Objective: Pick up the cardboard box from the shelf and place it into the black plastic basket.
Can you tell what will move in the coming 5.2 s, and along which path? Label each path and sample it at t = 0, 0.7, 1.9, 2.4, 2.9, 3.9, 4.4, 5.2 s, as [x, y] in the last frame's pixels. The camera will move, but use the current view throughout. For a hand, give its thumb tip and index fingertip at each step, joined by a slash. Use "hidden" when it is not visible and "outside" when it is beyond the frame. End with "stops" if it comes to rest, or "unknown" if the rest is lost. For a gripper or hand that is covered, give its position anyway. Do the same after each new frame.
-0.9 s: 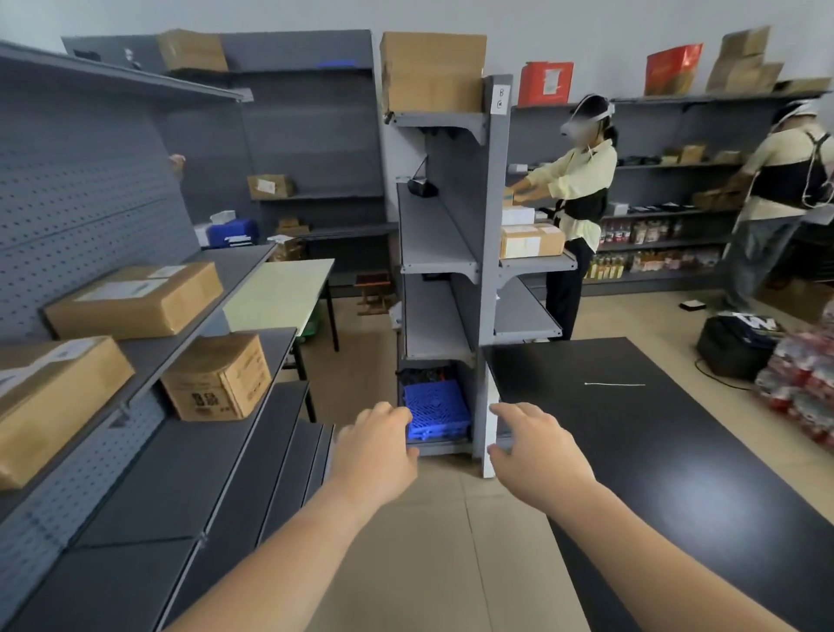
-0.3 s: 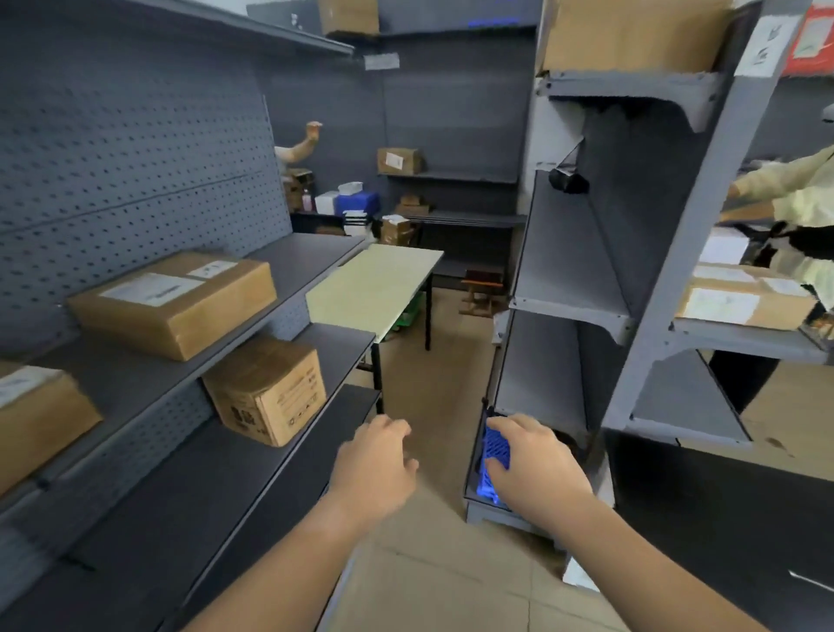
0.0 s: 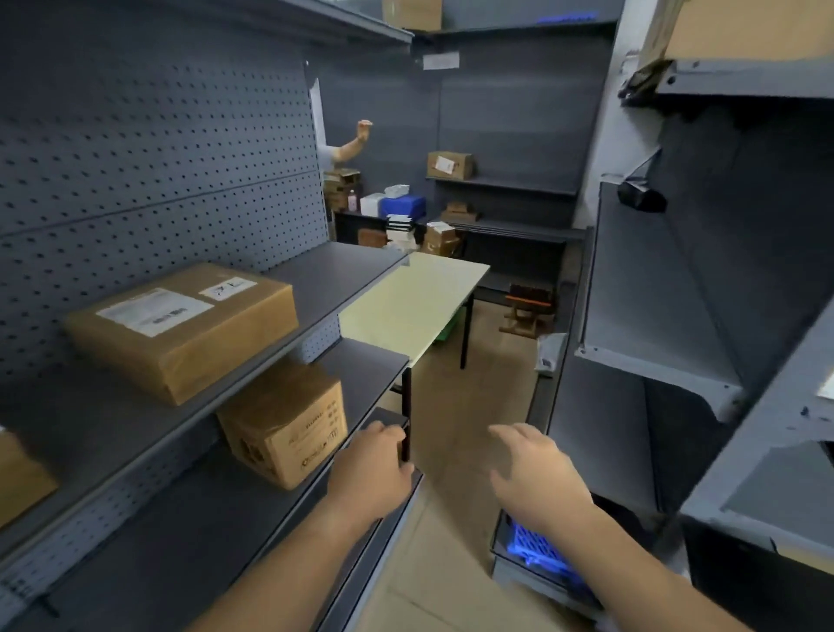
small cardboard box with shipping label: [284, 422] [284, 422] [279, 447] [285, 442] [281, 440] [284, 439] [280, 451] [274, 455]
left hand: [413, 458]/[405, 438] [317, 417]/[302, 412] [307, 464]/[277, 478] [291, 455]/[283, 463] [273, 443]/[259, 443] [293, 445]/[272, 464] [275, 451]/[271, 474] [280, 444]/[273, 465]
right hand: [491, 463]/[489, 423] [364, 386]/[353, 374] [345, 431]/[335, 418] [331, 421]/[327, 413] [315, 394]/[308, 398] [330, 401]/[323, 404] [311, 396]/[314, 373] [317, 418]/[323, 418]

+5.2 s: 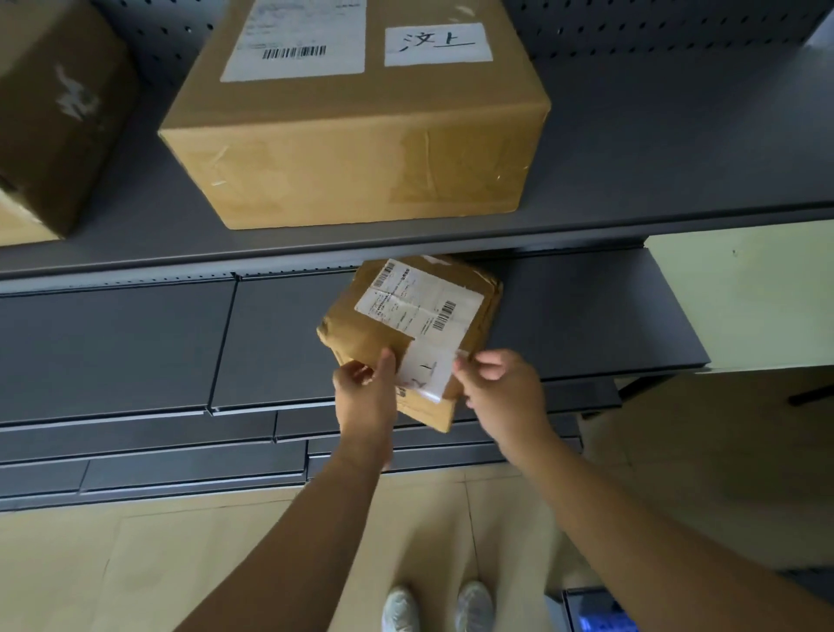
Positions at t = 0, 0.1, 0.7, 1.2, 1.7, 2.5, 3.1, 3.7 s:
small cardboard box with shipping label: [410, 334] [417, 334] [423, 329] [430, 338] [445, 379] [446, 397] [435, 359] [417, 319]
left hand: [385, 349]/[370, 359] [370, 332]/[358, 338] [374, 335]/[366, 326] [379, 370]/[372, 350] [384, 431]/[373, 396] [377, 447]/[368, 408] [374, 397]/[368, 368] [369, 305]/[367, 295]
right hand: [451, 360]/[470, 359] [449, 354]/[477, 353] [481, 321]/[484, 318] [493, 360]/[492, 343] [516, 424]/[530, 386] [519, 443]/[537, 403] [504, 389]/[513, 357] [464, 293]/[468, 290]

